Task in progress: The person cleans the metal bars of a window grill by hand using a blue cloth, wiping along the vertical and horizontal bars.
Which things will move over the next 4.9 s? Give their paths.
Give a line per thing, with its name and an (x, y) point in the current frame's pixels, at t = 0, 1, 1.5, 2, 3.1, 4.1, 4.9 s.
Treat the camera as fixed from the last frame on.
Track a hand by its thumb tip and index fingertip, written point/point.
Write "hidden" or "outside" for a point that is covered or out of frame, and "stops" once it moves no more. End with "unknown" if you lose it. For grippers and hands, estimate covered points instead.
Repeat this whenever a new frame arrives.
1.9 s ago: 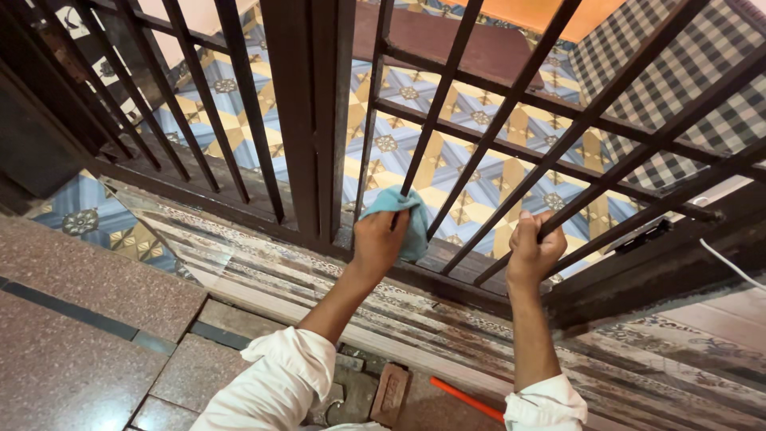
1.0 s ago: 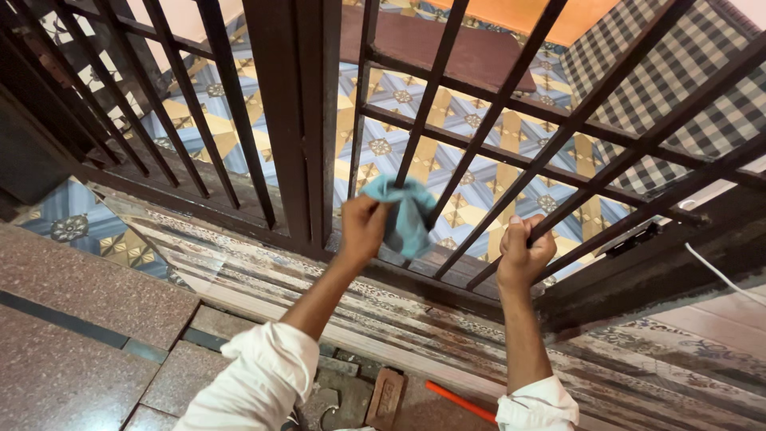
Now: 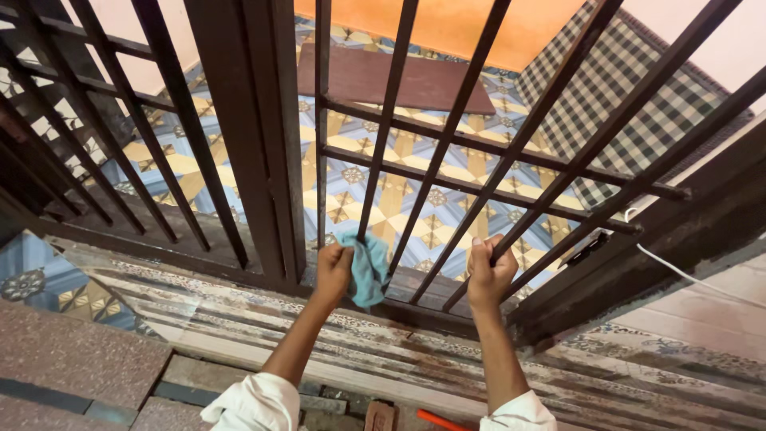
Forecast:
blue cloth: (367, 267) (369, 263) (381, 202) (371, 228) (364, 274) (374, 230) (364, 275)
left hand: (353, 249)/(352, 259) (359, 249)/(365, 247) (382, 180)/(376, 175) (374, 211)/(370, 205) (357, 262)/(362, 256) (367, 204)/(374, 209) (356, 262)/(360, 261)

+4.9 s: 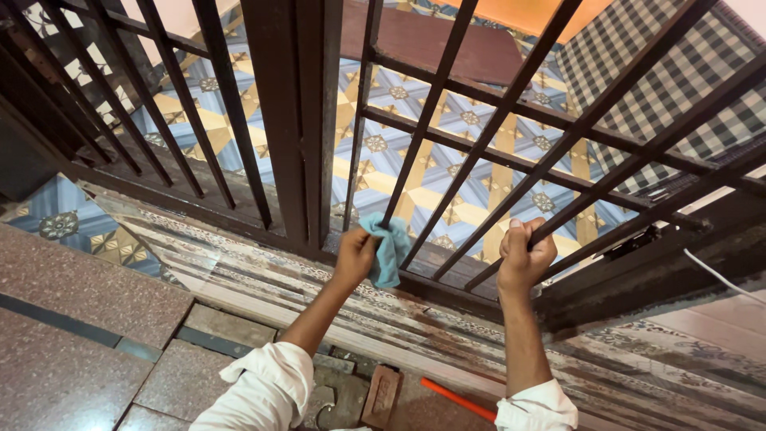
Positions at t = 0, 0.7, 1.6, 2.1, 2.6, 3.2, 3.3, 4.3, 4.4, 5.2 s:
blue cloth: (387, 248) (377, 247) (399, 201) (380, 246) (358, 251) (412, 353) (419, 356) (450, 324) (454, 311) (456, 328)
left hand: (380, 234)/(384, 233) (382, 245)/(380, 236) (404, 194)/(401, 190) (383, 241)/(380, 237) (359, 257)/(360, 254) (407, 338)/(415, 348) (407, 323)/(413, 340) (401, 317)/(407, 313) (412, 311)/(422, 302) (449, 302)/(454, 309)
right hand: (517, 222)/(524, 241) (516, 222)/(524, 241) (514, 222)/(523, 240) (514, 224)/(522, 241) (475, 274)/(524, 254) (412, 363)/(415, 348) (423, 368)/(422, 352) (459, 336)/(473, 312) (465, 324)/(474, 302) (461, 330)/(471, 330)

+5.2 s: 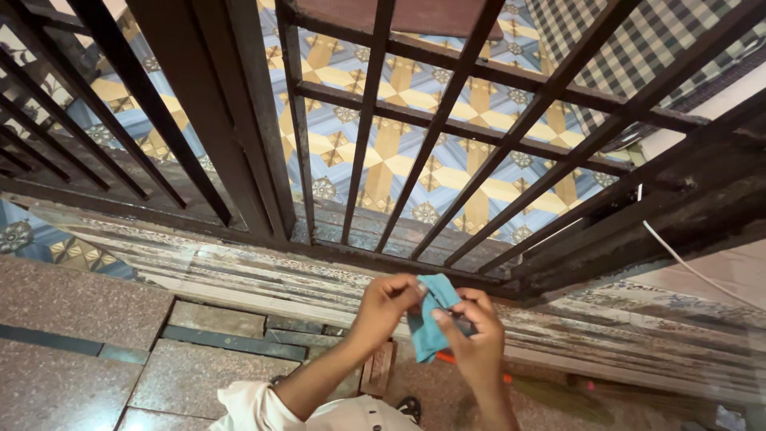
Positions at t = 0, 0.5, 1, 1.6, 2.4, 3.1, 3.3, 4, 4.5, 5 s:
blue cloth: (432, 314) (434, 305) (386, 302) (457, 281) (421, 260) (413, 261) (412, 269) (427, 270) (424, 254) (426, 263)
left hand: (422, 288)/(428, 294) (425, 294)/(420, 306) (381, 259)/(383, 266) (460, 281)/(459, 264) (348, 232)/(339, 209) (371, 164)/(363, 185) stops
right hand: (437, 315)/(447, 314) (435, 316)/(439, 299) (457, 347)/(459, 341) (402, 294)/(406, 275) (419, 276)/(411, 253) (414, 268)/(413, 247) (401, 282)/(409, 255) (420, 285)/(416, 263) (413, 267)/(415, 246) (413, 277)/(416, 262)

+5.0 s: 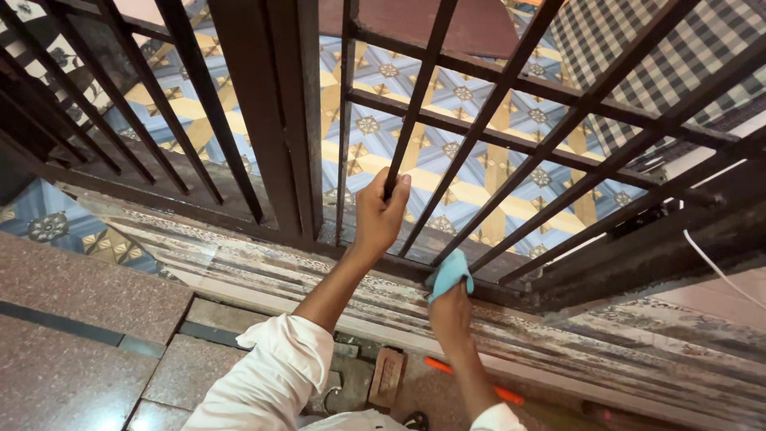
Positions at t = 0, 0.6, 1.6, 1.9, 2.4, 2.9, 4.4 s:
blue cloth: (451, 273) (448, 282) (453, 260) (453, 268) (452, 270) (452, 288) (486, 284)
right hand: (438, 287)/(441, 272) (442, 294)/(440, 272) (444, 272)/(450, 258) (445, 286)/(441, 271) (441, 288)/(448, 269) (443, 309)/(445, 277) (473, 302)/(477, 282)

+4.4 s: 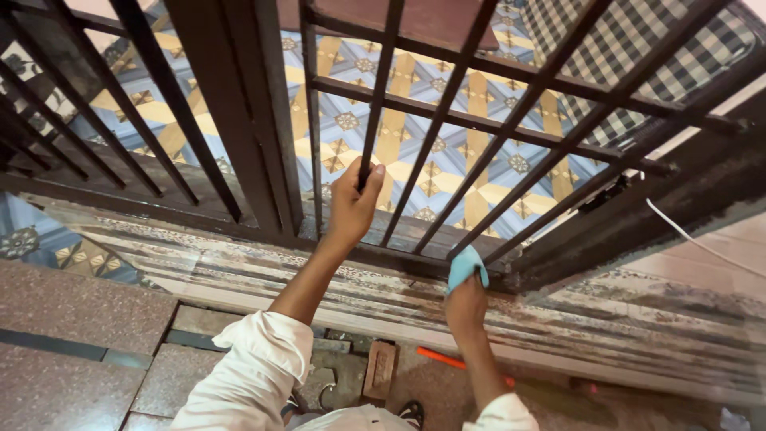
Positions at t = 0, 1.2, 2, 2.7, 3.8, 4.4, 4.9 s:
blue cloth: (467, 267) (463, 257) (463, 259) (465, 272) (495, 257) (496, 275) (495, 259)
right hand: (455, 285)/(458, 266) (450, 276)/(454, 246) (446, 277)/(454, 247) (447, 295)/(464, 268) (480, 277)/(487, 253) (475, 302)/(488, 275) (482, 276)/(486, 247)

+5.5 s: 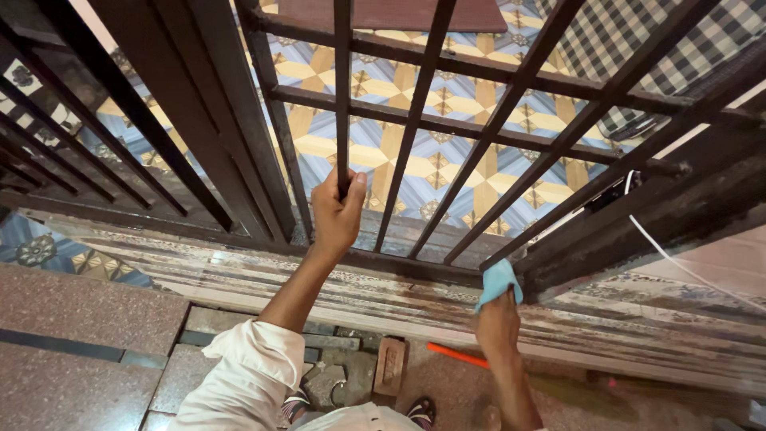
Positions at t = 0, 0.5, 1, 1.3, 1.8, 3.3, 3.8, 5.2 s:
blue cloth: (499, 283) (500, 272) (496, 303) (485, 292) (372, 270) (451, 269) hidden (433, 266)
right hand: (481, 309)/(491, 279) (479, 301)/(487, 268) (473, 324)/(490, 290) (465, 311)/(478, 282) (350, 290)/(373, 284) (447, 289)/(453, 276) (351, 266)/(355, 268) (429, 287)/(430, 280)

